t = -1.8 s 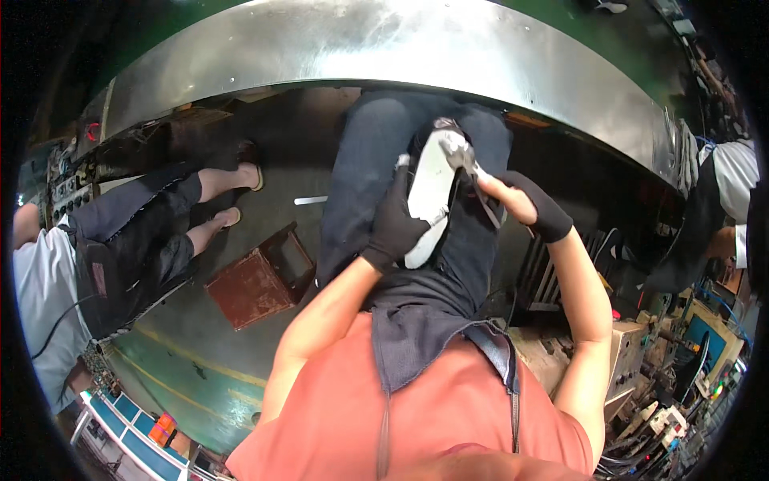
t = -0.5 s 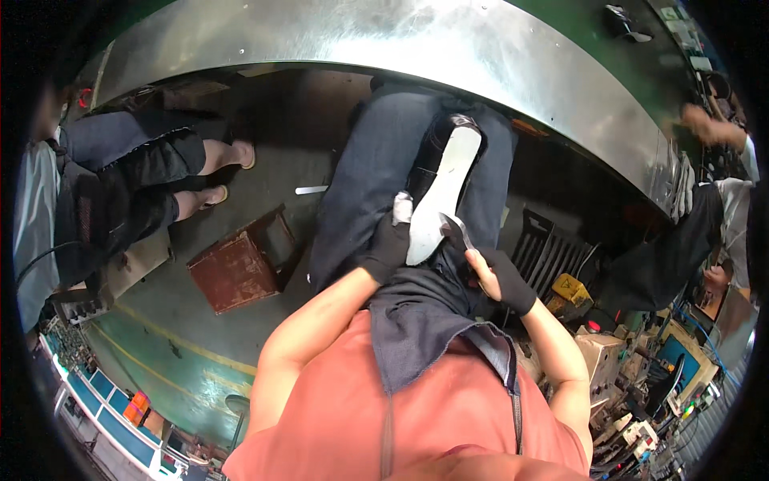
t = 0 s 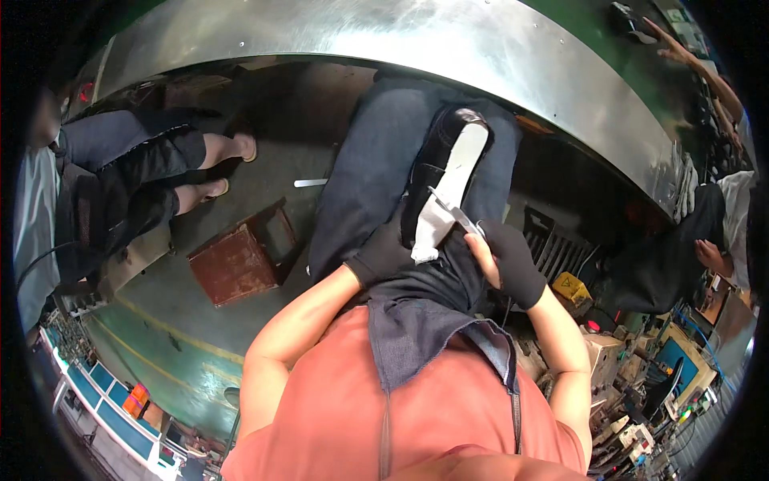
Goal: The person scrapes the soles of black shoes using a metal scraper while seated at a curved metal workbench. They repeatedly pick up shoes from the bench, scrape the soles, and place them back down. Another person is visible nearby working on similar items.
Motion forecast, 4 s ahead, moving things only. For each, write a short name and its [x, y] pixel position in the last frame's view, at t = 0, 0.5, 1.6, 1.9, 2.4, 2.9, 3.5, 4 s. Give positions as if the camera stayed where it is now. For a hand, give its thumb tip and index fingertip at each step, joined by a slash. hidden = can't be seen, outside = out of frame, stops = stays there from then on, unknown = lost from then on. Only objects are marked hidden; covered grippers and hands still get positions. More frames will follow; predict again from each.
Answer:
black shoe with white sole: [446, 184] [427, 183] [454, 149] [461, 160] [461, 162] [462, 163] [463, 168] [454, 169]
metal lasting pliers (scraper): [464, 221] [509, 241] [451, 225] [448, 222] [476, 201] [424, 272] [497, 236] [489, 199]
left hand: [436, 243]/[428, 200] [443, 163]/[417, 96] [434, 175]/[417, 139] [437, 173]/[443, 144] [425, 155]/[437, 158] [443, 172]/[437, 137] [441, 143]/[439, 138] [447, 212]/[427, 133]
right hand: [470, 237]/[479, 240] [507, 256]/[498, 275] [450, 241]/[472, 242] [451, 239]/[469, 237] [478, 225]/[492, 221] [442, 297]/[468, 271] [505, 254]/[512, 264] [490, 222]/[493, 229]

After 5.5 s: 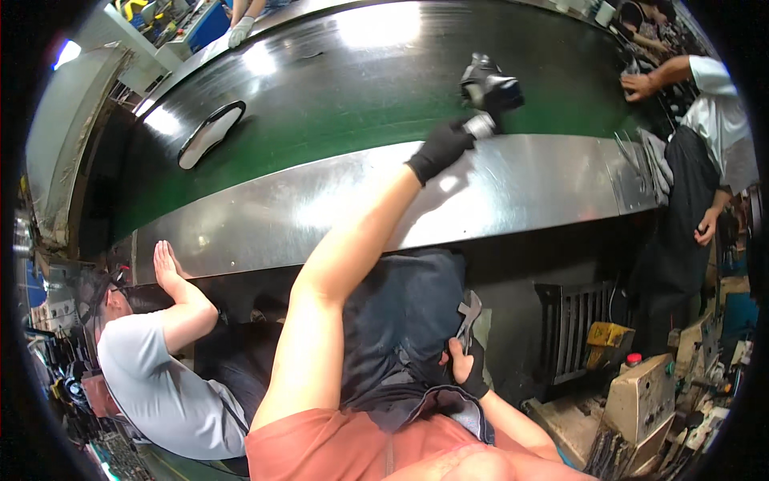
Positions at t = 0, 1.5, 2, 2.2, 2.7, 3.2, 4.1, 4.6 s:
black shoe with white sole: [490, 88] [494, 54] hidden hidden hidden hidden hidden hidden
black shoe with white sole: [211, 133] [220, 132] [373, 337] [390, 336] [384, 348] [385, 348] [385, 341] [376, 389]
metal lasting pliers (scraper): [465, 327] [476, 327] [472, 328] [439, 361] [422, 347] [416, 348] [411, 342] hidden
left hand: [482, 129]/[485, 125] [224, 149]/[226, 152] [372, 321]/[362, 287] [392, 300]/[391, 281] [356, 309]/[390, 299] [365, 302]/[392, 301] [362, 291]/[392, 293] [332, 391]/[397, 367]
right hand: [449, 340]/[445, 348] [455, 339]/[454, 356] [460, 342]/[453, 358] [442, 378]/[433, 386] [431, 355]/[403, 363] [429, 349]/[402, 372] [414, 349]/[413, 369] [427, 436]/[421, 419]

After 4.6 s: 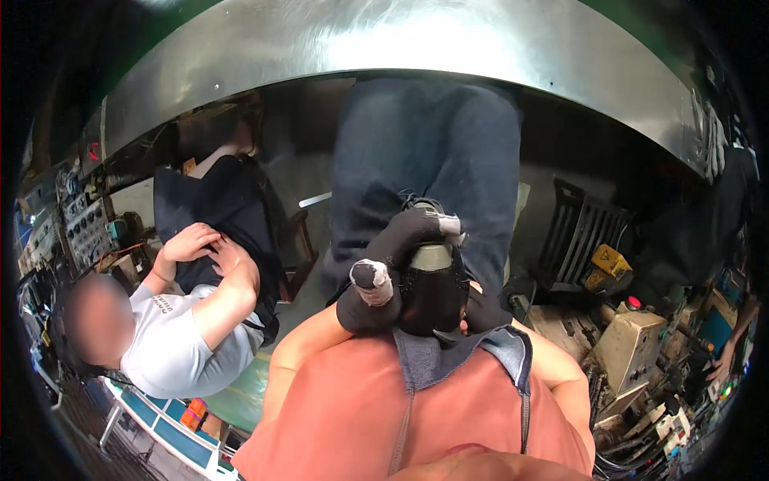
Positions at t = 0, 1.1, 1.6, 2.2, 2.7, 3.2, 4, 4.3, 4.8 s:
black shoe with white sole: [430, 271] [450, 179] [452, 168] [465, 164] [458, 165] [450, 179] [459, 177] [383, 219] [467, 161]
metal lasting pliers (scraper): hidden [486, 175] [492, 172] [485, 198] [498, 192] [479, 227] [480, 217] [541, 246] [478, 221]
left hand: [355, 270]/[450, 233] [442, 163]/[424, 142] [455, 202]/[416, 158] [460, 206]/[421, 158] [447, 169]/[422, 132] [412, 237]/[411, 210] [447, 251]/[421, 193] [338, 270]/[327, 202] [448, 220]/[417, 168]
right hand: [442, 325]/[438, 302] [498, 177]/[478, 203] [503, 179]/[474, 191] [493, 212]/[516, 209] [509, 210]/[534, 210] [483, 241]/[490, 246] [484, 229]/[497, 234] [539, 256]/[537, 275] [486, 237]/[500, 238]

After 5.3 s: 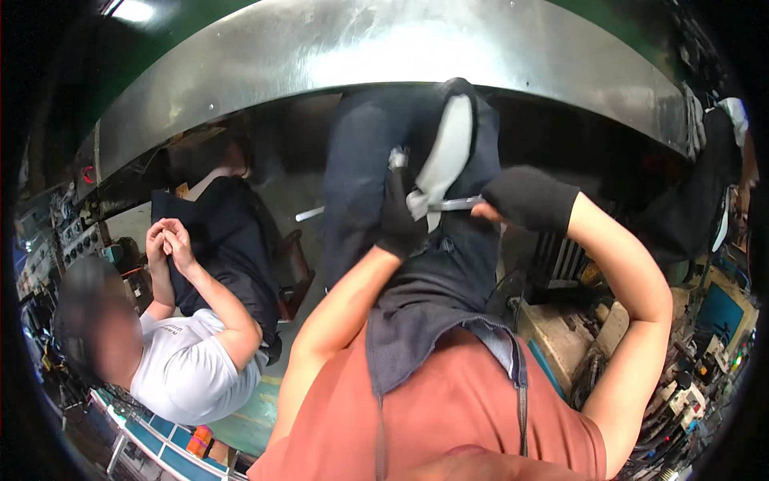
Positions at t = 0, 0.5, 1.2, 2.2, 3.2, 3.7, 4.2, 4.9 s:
black shoe with white sole: [442, 148] [436, 155] [439, 156] [431, 164] outside outside stops
metal lasting pliers (scraper): [463, 203] [467, 199] [440, 255] [481, 193] [492, 195] [485, 191] [543, 54] [541, 43]
left hand: [423, 192]/[399, 159] [389, 146]/[431, 152] [420, 151]/[433, 143] [433, 197]/[415, 152] outside [369, 144]/[381, 152] [378, 135]/[392, 133] [369, 138]/[383, 131]
right hand: [479, 215]/[505, 213] [477, 214]/[489, 219] [452, 258]/[466, 236] [485, 199]/[471, 221] [492, 202]/[461, 225] [489, 197]/[461, 221] [540, 74]/[552, 71] [480, 132]/[484, 116]

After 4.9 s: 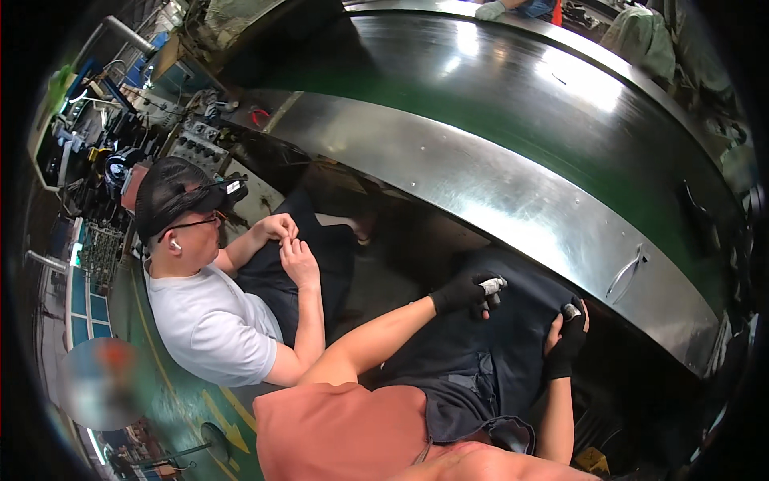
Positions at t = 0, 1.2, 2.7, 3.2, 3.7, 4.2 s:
left hand: [498, 283]/[504, 285] [493, 295]/[501, 295] [486, 293]/[487, 293] [495, 290]/[491, 286] [503, 315]/[500, 307] [525, 360]/[521, 359]
right hand: [563, 317]/[571, 307] outside/[612, 467] [523, 329]/[540, 321] [531, 329]/[548, 323] [542, 330]/[551, 324] [617, 291]/[633, 279]

